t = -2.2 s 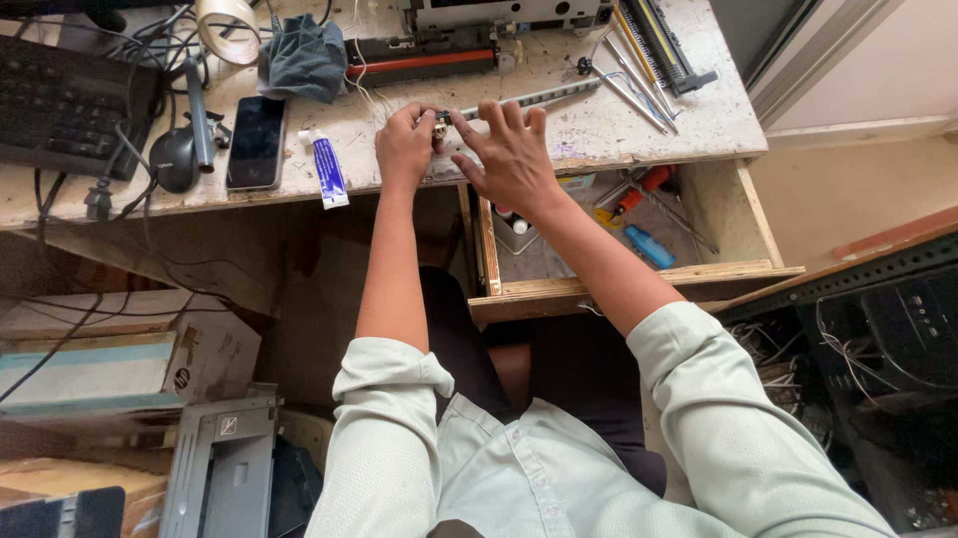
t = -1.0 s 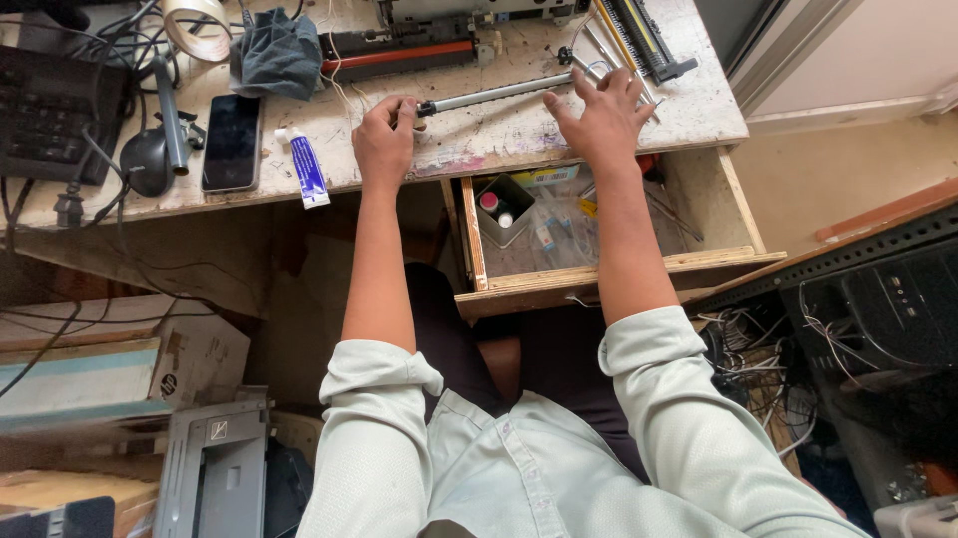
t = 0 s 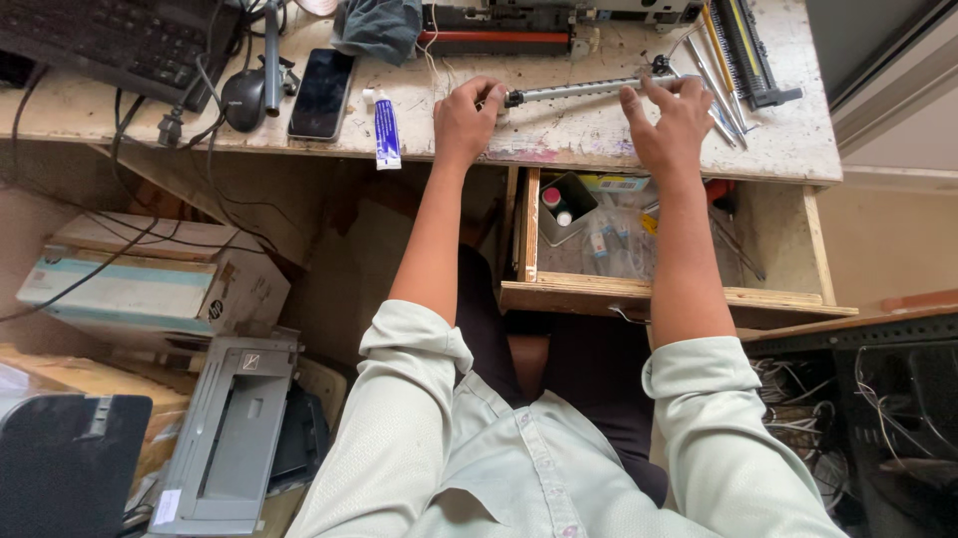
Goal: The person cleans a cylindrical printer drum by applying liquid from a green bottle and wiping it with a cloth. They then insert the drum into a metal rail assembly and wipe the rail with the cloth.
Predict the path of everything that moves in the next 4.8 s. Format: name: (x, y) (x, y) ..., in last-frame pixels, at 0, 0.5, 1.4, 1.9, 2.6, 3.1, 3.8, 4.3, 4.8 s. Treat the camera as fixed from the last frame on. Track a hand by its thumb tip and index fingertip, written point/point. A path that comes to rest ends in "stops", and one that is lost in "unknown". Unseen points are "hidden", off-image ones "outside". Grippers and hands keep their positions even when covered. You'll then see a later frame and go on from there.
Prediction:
gray cylindrical drum tube: (271, 60) (271, 60) (271, 60) (271, 60) (271, 60) (272, 29) outside (620, 118) (629, 104)
blue-gray cloth: (377, 27) (377, 27) (495, 83) (495, 96) (535, 131) (690, 102) (620, 235) stops
left hand: (502, 84)/(501, 88) (508, 105)/(504, 93) (586, 70)/(572, 67) (622, 93)/(593, 103) (616, 111)/(613, 56) (299, 74)/(237, 56) (304, 47)/(305, 33) (557, 179)/(544, 157) (547, 179)/(529, 164)
right hand: (622, 93)/(644, 85) (683, 78)/(598, 84) (681, 75)/(577, 73) (679, 92)/(599, 140) (588, 109)/(575, 102) (715, 62)/(708, 90) (592, 189)/(577, 159) (633, 99)/(615, 101) (645, 84)/(629, 96)

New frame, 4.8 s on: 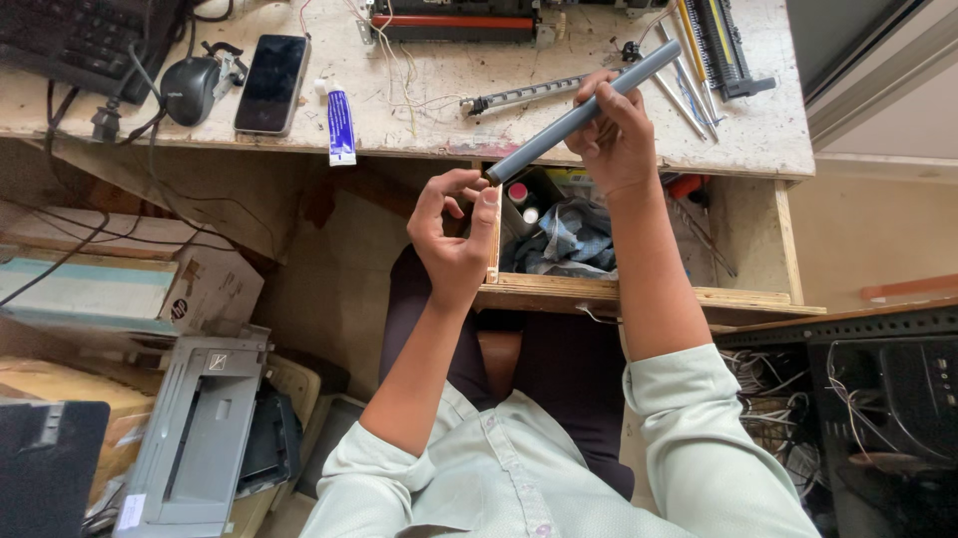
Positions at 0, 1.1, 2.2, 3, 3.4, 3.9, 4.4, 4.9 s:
gray cylindrical drum tube: (582, 112) (613, 210) (667, 75) (679, 68) (683, 76) (663, 77) (659, 79) (606, 87)
left hand: (497, 190)/(479, 173) (537, 230)/(505, 181) (538, 233)/(507, 195) unknown
right hand: (605, 87)/(589, 99) (539, 194)/(580, 158) (708, 33)/(664, 37) (719, 32)/(655, 43) (719, 34)/(655, 47) (701, 30)/(658, 49) (698, 31)/(658, 45) (609, 54)/(590, 45)

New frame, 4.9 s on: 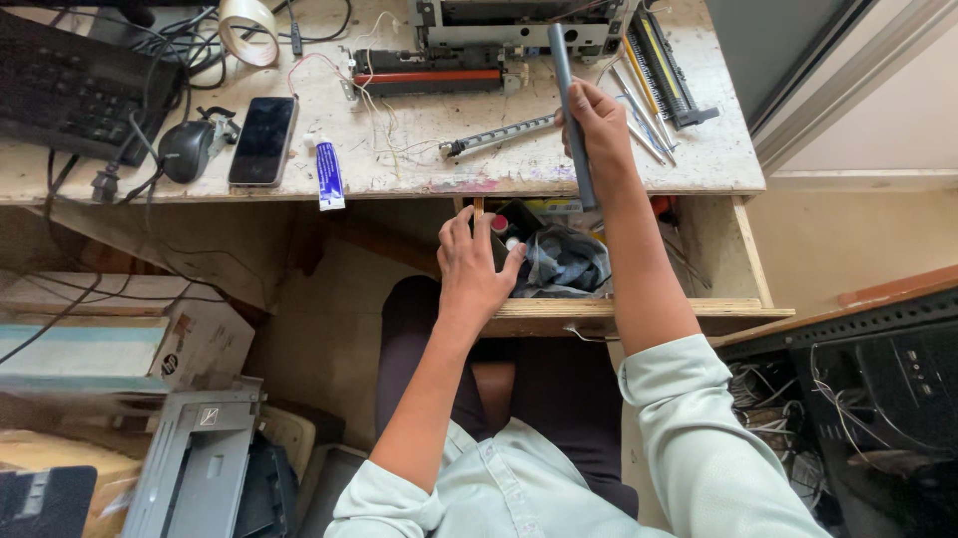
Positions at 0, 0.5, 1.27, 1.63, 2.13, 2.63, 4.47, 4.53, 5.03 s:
gray cylindrical drum tube: (572, 117) (529, 141) (543, 99) (486, 130) (417, 148) (480, 147) hidden hidden (515, 142)
left hand: (521, 249)/(490, 216) (495, 239)/(486, 212) (498, 241)/(484, 220) (501, 231)/(471, 206) (476, 224)/(472, 226) (470, 225)/(473, 238) (444, 229)/(429, 216) (443, 223)/(426, 210) (495, 183)/(485, 173)
right hand: (572, 90)/(555, 84) (516, 125)/(525, 93) (524, 120)/(517, 118) (491, 156)/(487, 156) (454, 209)/(435, 204) (479, 150)/(468, 129) unknown

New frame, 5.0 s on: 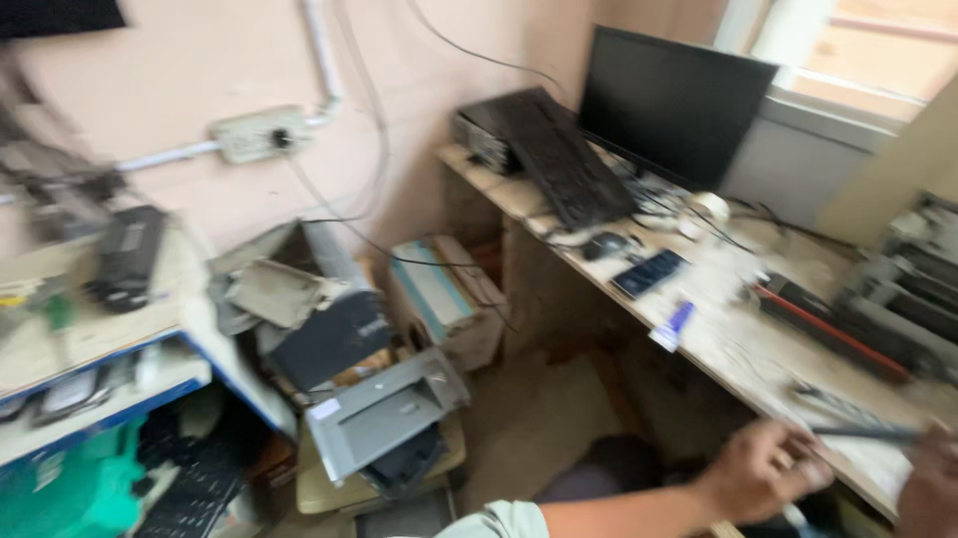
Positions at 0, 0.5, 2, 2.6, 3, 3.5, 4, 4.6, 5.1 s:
gray cylindrical drum tube: (865, 433) outside outside outside outside outside (956, 424) (953, 429) (936, 433)
left hand: (811, 449)/(799, 430) (751, 389)/(810, 405) (824, 420)/(886, 439) (850, 447)/(905, 453) (861, 461)/(911, 455) (787, 404)/(846, 408) (747, 402)/(805, 401) (757, 397)/(814, 402) (764, 395)/(816, 402)

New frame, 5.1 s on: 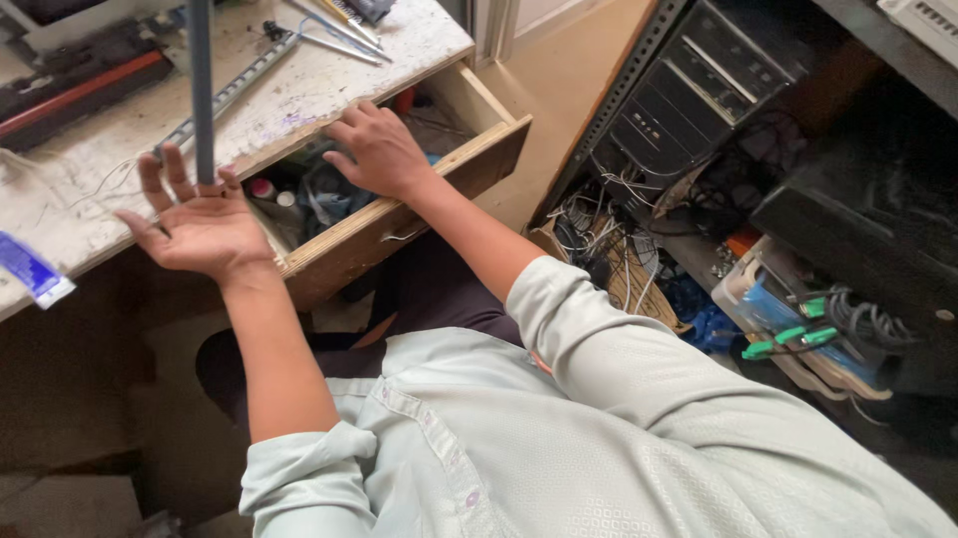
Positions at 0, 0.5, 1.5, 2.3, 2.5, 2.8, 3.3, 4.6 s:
gray cylindrical drum tube: (201, 82) (218, 92) (251, 111) (269, 105) (272, 107) (274, 112) (283, 105) (227, 56)
wooden drawer with metal handle: (412, 217) (415, 177) (409, 208) stops
right hand: (331, 156)/(339, 136) (300, 117)/(332, 110) (332, 123)/(365, 129) (332, 126)/(362, 131) (332, 127)/(364, 133) (332, 129)/(362, 131) (336, 128)/(371, 136) outside

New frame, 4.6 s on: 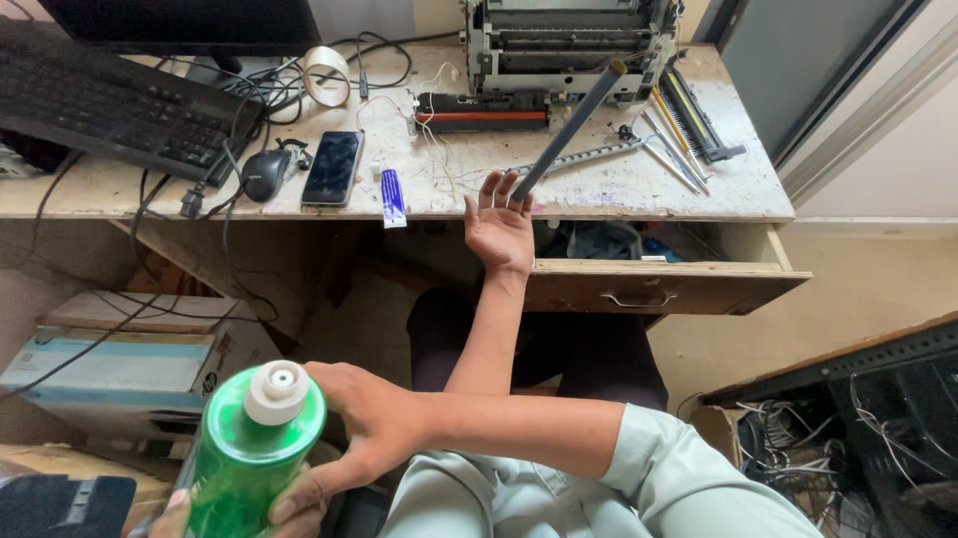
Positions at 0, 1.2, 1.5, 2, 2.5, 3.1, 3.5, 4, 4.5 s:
gray cylindrical drum tube: (567, 131) (546, 114) (557, 118) (560, 124) (563, 127) stops
green bottle with white cap: (251, 456) (674, 50) (676, 39) (680, 37) (689, 36) (688, 35) (688, 35) (685, 37) hidden
left hand: (491, 186)/(502, 171) (506, 188)/(493, 180) (508, 190)/(496, 184) (510, 191)/(497, 186) stops
right hand: (297, 507)/(269, 421) (658, 86)/(693, 15) (675, 67)/(691, 1) (688, 66)/(695, 2) (711, 56)/(705, 1) (732, 53)/(712, 9) (728, 50)/(714, 16) (731, 54)/(722, 19) unknown

